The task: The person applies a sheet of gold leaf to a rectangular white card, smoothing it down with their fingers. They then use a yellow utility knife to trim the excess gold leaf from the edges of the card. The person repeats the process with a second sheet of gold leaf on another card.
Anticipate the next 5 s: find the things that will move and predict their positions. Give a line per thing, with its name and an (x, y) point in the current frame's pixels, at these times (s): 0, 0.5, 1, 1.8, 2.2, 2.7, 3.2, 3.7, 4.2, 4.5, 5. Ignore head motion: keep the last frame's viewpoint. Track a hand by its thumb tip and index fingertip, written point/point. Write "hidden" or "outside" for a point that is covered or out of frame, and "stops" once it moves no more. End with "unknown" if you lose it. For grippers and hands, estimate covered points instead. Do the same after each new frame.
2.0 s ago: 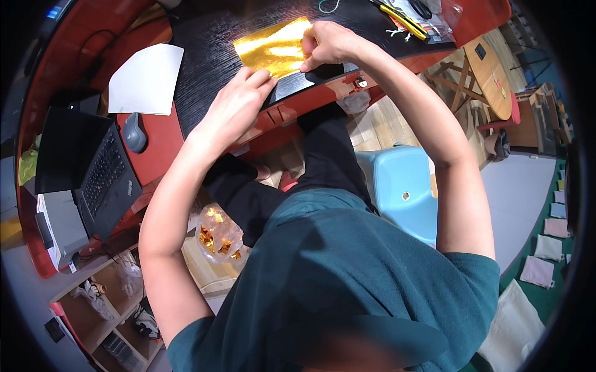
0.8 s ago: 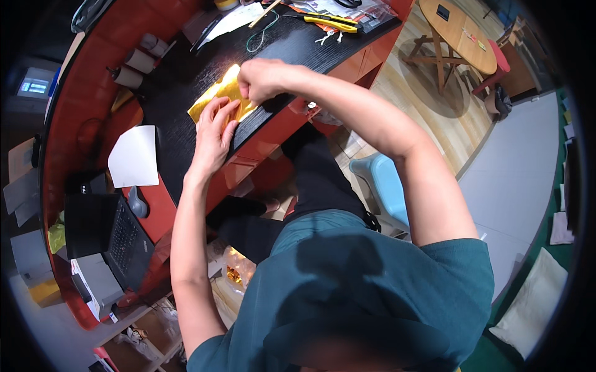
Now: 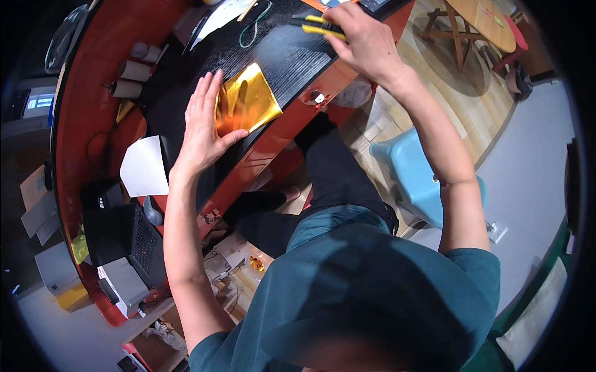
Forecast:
gold foil paper with white backing: (246, 100) (241, 104) (258, 106) (261, 107) (262, 110) (263, 110) (266, 112) (268, 108) (267, 109) (268, 109) (275, 109)
yellow and black utility knife: (323, 27) (294, 56) (323, 99) (323, 95) (325, 100) (325, 101) (324, 104) (317, 106) (318, 110) (312, 112) (293, 122)
left hand: (247, 132)/(221, 72) (248, 139)/(215, 74) (261, 139)/(255, 98) (272, 121)/(279, 85) (267, 115)/(279, 85) (261, 116)/(277, 80) (273, 114)/(279, 81) (271, 115)/(275, 81) (268, 114)/(277, 79) (268, 108)/(278, 79) (267, 109)/(280, 81)
right hand: (328, 36)/(328, 21) (304, 62)/(296, 49) (338, 100)/(319, 89) (333, 100)/(310, 88) (340, 101)/(315, 92) (342, 106)/(314, 94) (337, 110)/(314, 97) (330, 112)/(308, 99) (332, 117)/(309, 103) (328, 119)/(305, 106) (309, 126)/(285, 115)

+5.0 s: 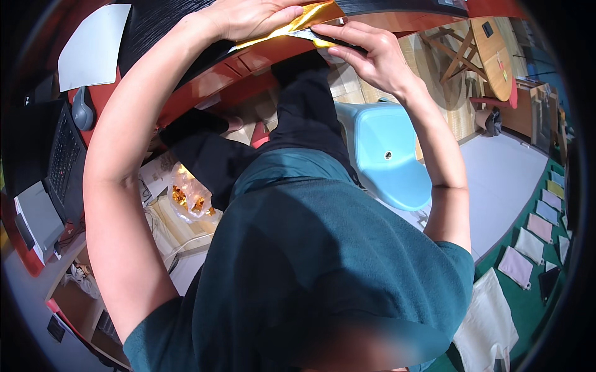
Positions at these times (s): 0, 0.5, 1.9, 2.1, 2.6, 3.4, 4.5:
gold foil paper with white backing: (296, 20) (297, 20) (292, 14) (291, 12) (293, 16) (291, 3) outside
yellow and black utility knife: (322, 39) (316, 44) (378, 49) (370, 42) (289, 50) outside outside
left hand: (289, 15)/outside (290, 15)/outside (296, 8)/outside (292, 9)/outside (294, 8)/outside (305, 15)/outside outside
right hand: (331, 52)/(315, 28) (328, 54)/(308, 30) (378, 65)/(378, 39) (369, 53)/(367, 27) (296, 60)/(280, 36) outside outside/(312, 3)

